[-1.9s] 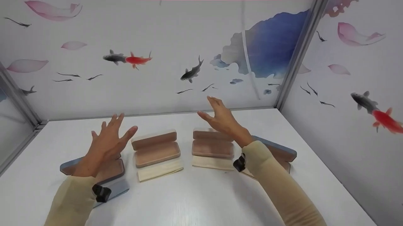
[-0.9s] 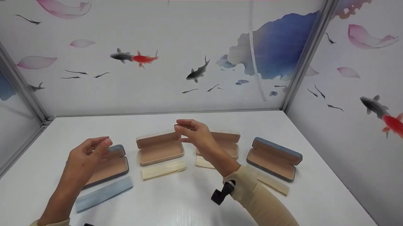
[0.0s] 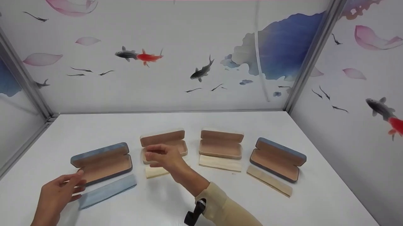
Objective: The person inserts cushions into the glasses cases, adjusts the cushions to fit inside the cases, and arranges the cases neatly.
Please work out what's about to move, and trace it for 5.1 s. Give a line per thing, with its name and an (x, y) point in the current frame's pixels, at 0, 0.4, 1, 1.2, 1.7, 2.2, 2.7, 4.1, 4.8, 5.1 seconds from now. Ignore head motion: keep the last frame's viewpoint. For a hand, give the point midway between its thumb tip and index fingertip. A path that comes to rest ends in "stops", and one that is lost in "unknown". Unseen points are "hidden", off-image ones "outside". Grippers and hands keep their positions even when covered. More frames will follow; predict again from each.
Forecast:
light blue folded cloth: (108, 191) (108, 191) (108, 191) (105, 188) (105, 189) (102, 191) (101, 191) (99, 167) stops
left hand: (86, 173) (80, 185) (83, 192) (86, 193) (89, 198) (86, 196) (85, 193) (78, 169) stops
right hand: (150, 152) (143, 162) (132, 171) (133, 173) (136, 176) (134, 180) (134, 181) (131, 156) stops

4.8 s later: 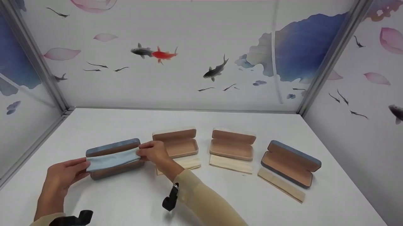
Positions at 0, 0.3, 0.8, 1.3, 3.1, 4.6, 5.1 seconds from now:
left hand: (92, 161) (94, 163) (95, 165) (95, 167) (91, 151) (94, 158) (96, 159)
right hand: (141, 150) (143, 152) (142, 153) (142, 154) (143, 136) (142, 146) (140, 150)

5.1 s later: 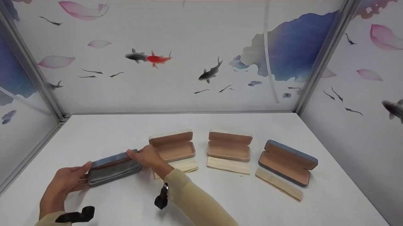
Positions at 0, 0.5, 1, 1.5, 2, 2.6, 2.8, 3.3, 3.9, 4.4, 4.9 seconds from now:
left hand: (93, 165) (93, 167) (93, 169) (94, 172) (96, 174) (97, 174) (97, 175) (98, 176) (93, 169) (92, 157) (103, 147)
right hand: (137, 154) (139, 158) (140, 159) (139, 163) (138, 161) (139, 162) (139, 162) (140, 163) (139, 162) (144, 153) (154, 145)

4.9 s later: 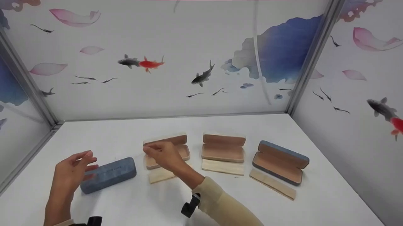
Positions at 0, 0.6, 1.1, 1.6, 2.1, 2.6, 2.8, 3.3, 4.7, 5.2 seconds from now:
cream folded cloth: (164, 174) (164, 174) (164, 174) (164, 174) (164, 174) (164, 174) (171, 171) (172, 171) (171, 167) (173, 161)
left hand: (96, 153) (126, 150) (143, 151) (150, 159) (150, 164) (155, 170) (155, 171) (156, 176) (154, 168) (154, 160)
right hand: (148, 149) (172, 138) (188, 140) (193, 148) (193, 156) (193, 162) (193, 163) (192, 166) (193, 161) (193, 155)

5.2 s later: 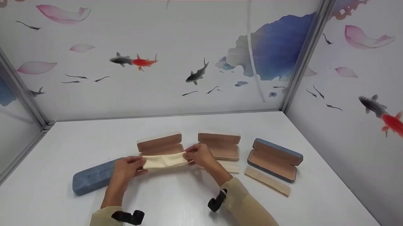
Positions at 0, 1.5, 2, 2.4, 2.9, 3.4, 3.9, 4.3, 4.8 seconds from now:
cream folded cloth: (164, 161) (162, 148) (161, 150) (161, 151) (161, 153) stops
left hand: (148, 160) (146, 150) (145, 151) (145, 152) (146, 154) stops
right hand: (187, 154) (185, 140) (183, 142) (183, 143) stops

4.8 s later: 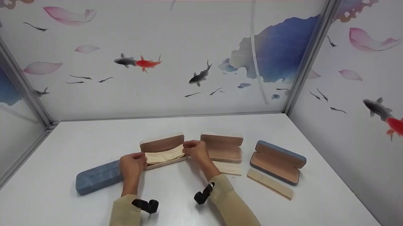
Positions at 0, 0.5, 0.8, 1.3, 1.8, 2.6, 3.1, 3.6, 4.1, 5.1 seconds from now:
cream glasses case: (163, 148) (163, 148) (163, 148) (163, 148) (163, 148) (163, 150) (164, 150) (165, 150) (166, 152) (168, 154)
left hand: (149, 156) (148, 154) (145, 153) (142, 148) (143, 142) (149, 144) (146, 145) (148, 147) (149, 150) (150, 152)
right hand: (186, 147) (186, 147) (186, 146) (187, 139) (187, 130) (181, 135) (182, 136) (181, 139) (181, 142) (182, 142)

